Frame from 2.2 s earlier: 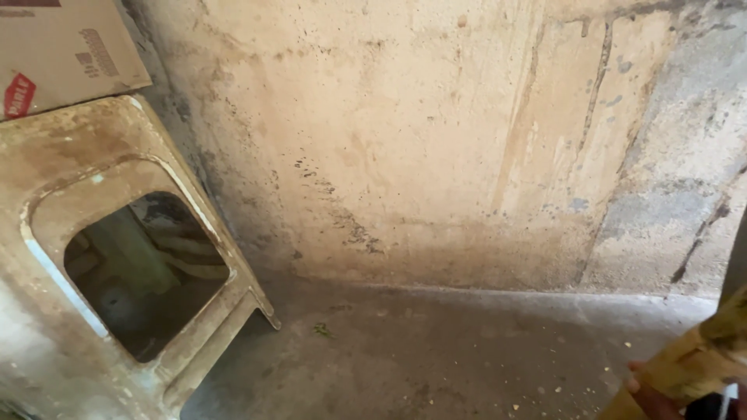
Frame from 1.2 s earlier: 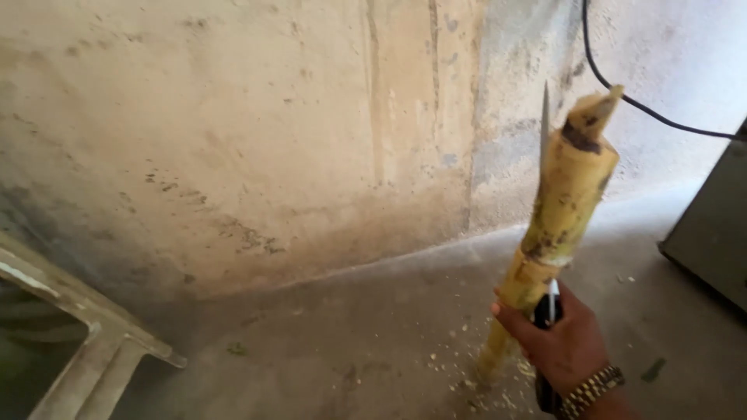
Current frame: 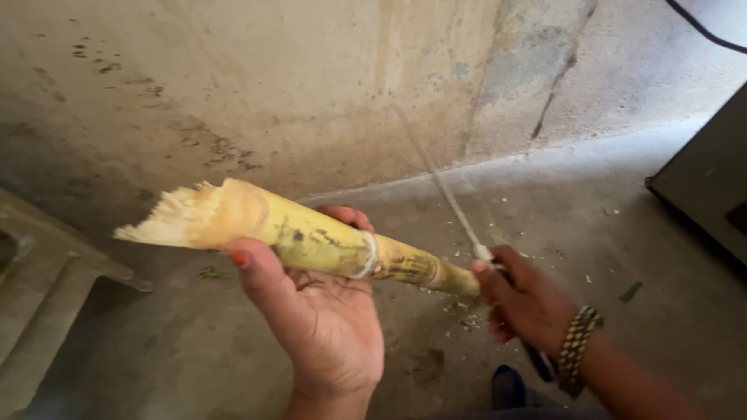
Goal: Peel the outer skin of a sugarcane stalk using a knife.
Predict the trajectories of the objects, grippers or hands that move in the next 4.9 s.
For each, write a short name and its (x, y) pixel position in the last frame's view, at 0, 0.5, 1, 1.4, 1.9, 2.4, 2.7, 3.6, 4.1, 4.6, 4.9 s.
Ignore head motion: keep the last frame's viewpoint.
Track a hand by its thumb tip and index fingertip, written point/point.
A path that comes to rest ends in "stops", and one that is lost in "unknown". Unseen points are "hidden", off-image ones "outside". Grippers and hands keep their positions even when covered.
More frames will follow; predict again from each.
short yellow sugarcane stalk: (344, 251) (335, 240) (350, 276) (351, 266) (351, 258) (365, 236) (368, 254) (355, 257) (350, 263) (342, 260) (341, 269)
long knife with black handle: (469, 233) (491, 286) (437, 272) (407, 270) (459, 265) (488, 265) (453, 248) (505, 271) (443, 243) (456, 245) (471, 250)
left hand: (237, 256)/(284, 196) (204, 229)/(216, 180) (211, 262)/(252, 261) (214, 256)/(206, 246) (221, 222)/(231, 230) (227, 214)/(258, 186) (219, 240)/(263, 221) (177, 217)/(267, 203) (214, 247)/(288, 255) (179, 242)/(254, 256) (202, 235)/(316, 230)
right hand: (473, 266)/(479, 276) (488, 294)/(501, 305) (459, 302)/(467, 317) (457, 313)/(456, 320) (479, 290)/(482, 314) (498, 278)/(506, 309) (480, 277)/(486, 297) (512, 275)/(522, 306) (474, 283)/(484, 306) (476, 266)/(487, 306) (484, 272)/(492, 301)

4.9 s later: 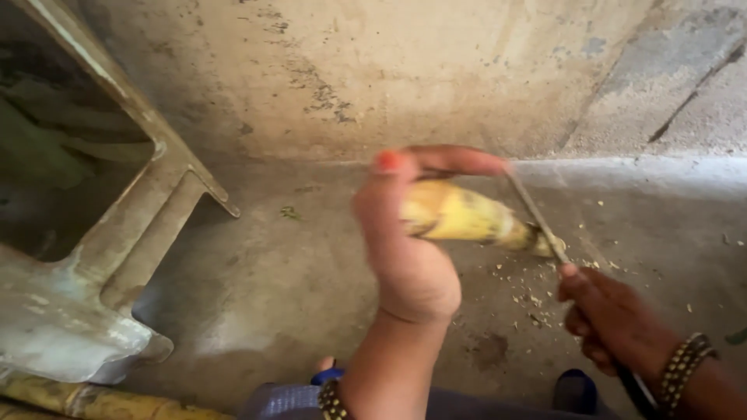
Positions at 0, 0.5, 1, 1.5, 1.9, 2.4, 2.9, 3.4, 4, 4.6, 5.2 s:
short yellow sugarcane stalk: (481, 219) (479, 225) (466, 206) (484, 185) (518, 186) (502, 192) (480, 197) (471, 217) (490, 268) (475, 301) (449, 263)
long knife with black handle: (553, 245) (569, 224) (578, 249) (588, 244) (571, 215) (551, 215) (550, 233) (589, 264) (591, 283) (601, 264) (513, 284)
left hand: (360, 162)/(456, 179) (381, 177)/(428, 188) (341, 159)/(365, 154) (455, 154)/(417, 115) (514, 153)/(469, 141) (498, 142)/(441, 164) (440, 162)/(414, 161) (305, 177)/(364, 178) (410, 174)/(452, 233) (389, 318)/(397, 299) (384, 304)/(378, 259)
right hand: (565, 269)/(565, 302) (595, 255)/(587, 287) (588, 271)/(594, 308) (595, 265)/(596, 304) (590, 251)/(581, 285) (581, 252)/(567, 288) (569, 261)/(568, 300) (585, 288)/(593, 304) (588, 298)/(596, 314) (600, 282)/(599, 310) (527, 310)/(540, 320)

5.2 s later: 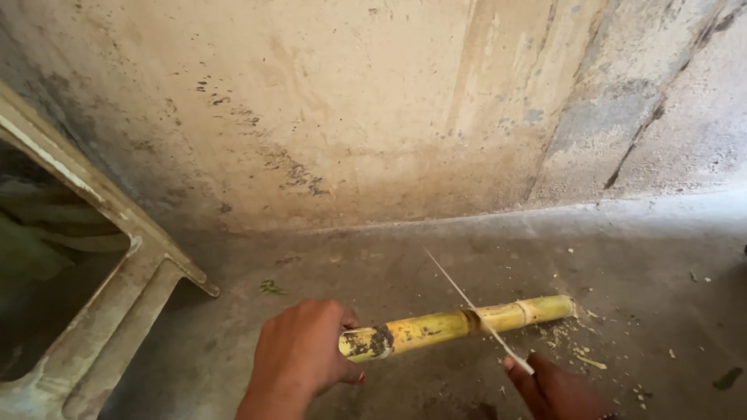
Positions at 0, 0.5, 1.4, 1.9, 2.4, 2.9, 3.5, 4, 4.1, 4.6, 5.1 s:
short yellow sugarcane stalk: (420, 333) (422, 333) (426, 338) (417, 319) (439, 300) (457, 307) (448, 276) (427, 320) (416, 321) (381, 306) (382, 303)
long knife with black handle: (496, 336) (502, 338) (485, 322) (562, 305) (551, 297) (536, 287) (541, 285) (538, 314) (558, 316) (554, 327) (537, 319)
left hand: (357, 383)/(351, 333) (359, 388)/(359, 344) (361, 399)/(362, 358) (366, 359)/(356, 299) (403, 318)/(369, 259) (418, 345)/(390, 275) (385, 259)/(361, 218) (245, 281)/(282, 303) (230, 289)/(272, 312) (196, 304)/(236, 322) (214, 304)/(238, 319)
right hand: (512, 365)/(527, 373) (517, 363)/(543, 378) (505, 353)/(520, 366) (573, 336)/(588, 365) (569, 323)/(575, 356) (573, 326)/(577, 343) (567, 316)/(574, 348) (552, 338)/(562, 352) (564, 353)/(576, 356) (571, 366)/(564, 355) (565, 373)/(566, 364)

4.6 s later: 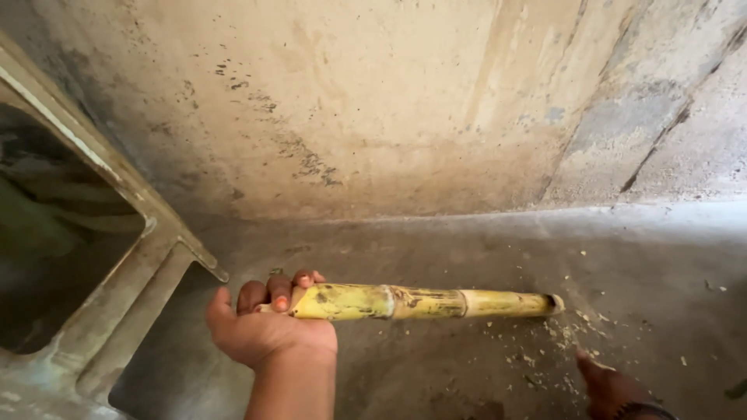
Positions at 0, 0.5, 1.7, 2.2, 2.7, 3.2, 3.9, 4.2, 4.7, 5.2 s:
short yellow sugarcane stalk: (406, 302) (407, 299) (407, 297) (394, 295) (414, 289) (422, 300) (410, 307) (413, 310) (427, 301) (441, 304)
long knife with black handle: (570, 333) (553, 323) (569, 324) (563, 319) (520, 303) (532, 298) (584, 327) (527, 314) (551, 303) (582, 326)
left hand: (219, 289)/(260, 310) (236, 290)/(261, 307) (192, 300)/(262, 296) (267, 254)/(275, 267) (263, 247)/(300, 243) (272, 262)/(291, 275) (270, 260)/(284, 275) (242, 262)/(297, 270) (309, 263)/(317, 273) (324, 257)/(338, 273)
right hand: (585, 373)/(579, 362) (579, 380)/(580, 371) (575, 345)/(577, 371) (572, 338)/(577, 381) (539, 326)/(550, 363) (547, 321)/(555, 365) (590, 351)/(600, 362) (542, 336)/(563, 365) (564, 326)/(581, 366) (589, 348)/(593, 357)

